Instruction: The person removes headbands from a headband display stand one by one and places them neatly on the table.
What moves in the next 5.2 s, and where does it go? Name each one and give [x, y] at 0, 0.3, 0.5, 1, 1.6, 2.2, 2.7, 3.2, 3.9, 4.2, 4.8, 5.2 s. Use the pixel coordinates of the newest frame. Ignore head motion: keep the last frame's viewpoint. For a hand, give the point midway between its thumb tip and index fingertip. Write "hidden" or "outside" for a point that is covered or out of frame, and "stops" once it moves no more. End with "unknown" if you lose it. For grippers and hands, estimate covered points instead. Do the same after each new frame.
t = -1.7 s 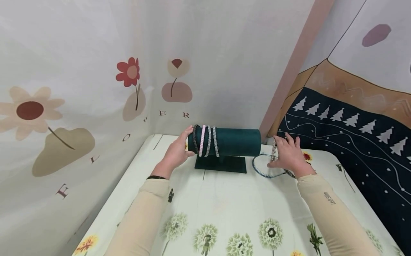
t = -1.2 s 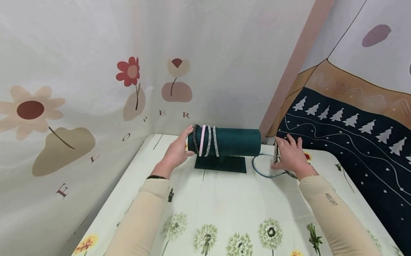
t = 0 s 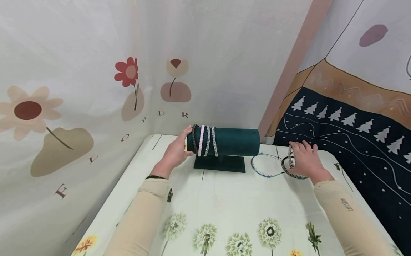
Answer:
black toothed headband with silver trim: [291, 156] [297, 158] [301, 157] [315, 161] [317, 174] [318, 173] [317, 171] [317, 172] [322, 172] stops
right hand: [286, 156] [293, 157] [299, 158] [317, 165] [325, 179] [322, 183] [329, 179] [328, 179] [297, 143] [266, 127] [222, 131] [212, 139]

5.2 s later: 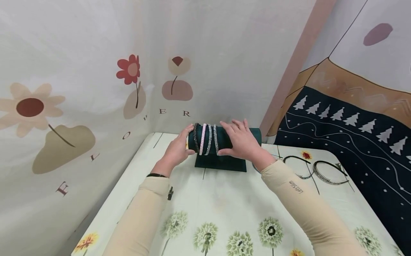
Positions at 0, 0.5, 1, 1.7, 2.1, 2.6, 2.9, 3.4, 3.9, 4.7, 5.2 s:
black toothed headband with silver trim: [216, 140] [216, 142] [216, 141] [218, 140] [218, 140] [222, 139] [225, 139] [228, 138] [232, 137] hidden hidden
right hand: [214, 138] [208, 145] [210, 141] [211, 138] [210, 138] [214, 137] [215, 137] unknown

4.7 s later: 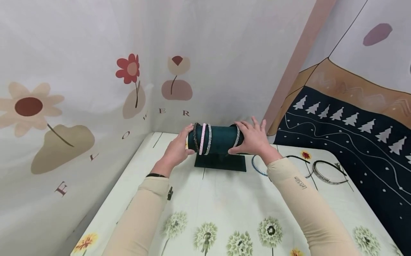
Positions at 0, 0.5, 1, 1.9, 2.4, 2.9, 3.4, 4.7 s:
black toothed headband with silver trim: hidden hidden hidden [251, 136] [258, 137] [265, 139] [271, 141] [276, 174]

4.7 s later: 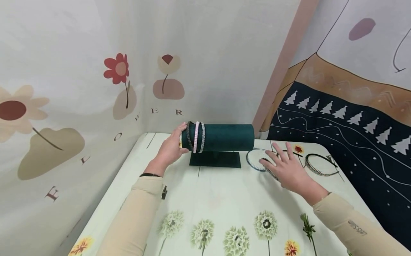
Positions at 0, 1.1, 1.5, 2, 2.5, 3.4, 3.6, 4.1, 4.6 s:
black toothed headband with silver trim: [269, 169] [255, 186] [259, 184] stops
right hand: [267, 171] [253, 182] [257, 185] [259, 133] [218, 131] [194, 138] [194, 137] unknown

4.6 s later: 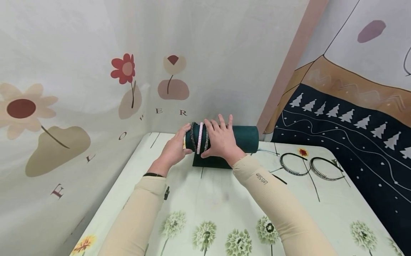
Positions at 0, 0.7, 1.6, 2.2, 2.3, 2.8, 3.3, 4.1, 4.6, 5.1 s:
black toothed headband with silver trim: [207, 140] [213, 140] [228, 137] [240, 137] [243, 136] [255, 135] [265, 137] [294, 157] [321, 169] [315, 186]
right hand: [198, 137] [202, 137] [217, 137] [228, 136] [231, 137] [243, 137] [253, 137] [292, 155] [320, 172] [311, 186]

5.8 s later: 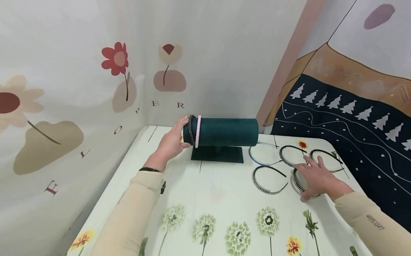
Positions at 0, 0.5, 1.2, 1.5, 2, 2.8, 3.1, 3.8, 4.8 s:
pink headband: [198, 131] [198, 131] [198, 131] [198, 131] [198, 131] [198, 130] [198, 131] [203, 132] [212, 133]
right hand: [293, 184] [289, 183] [286, 169] [280, 143] [230, 120] [187, 127] [187, 128] [193, 129] [201, 130]

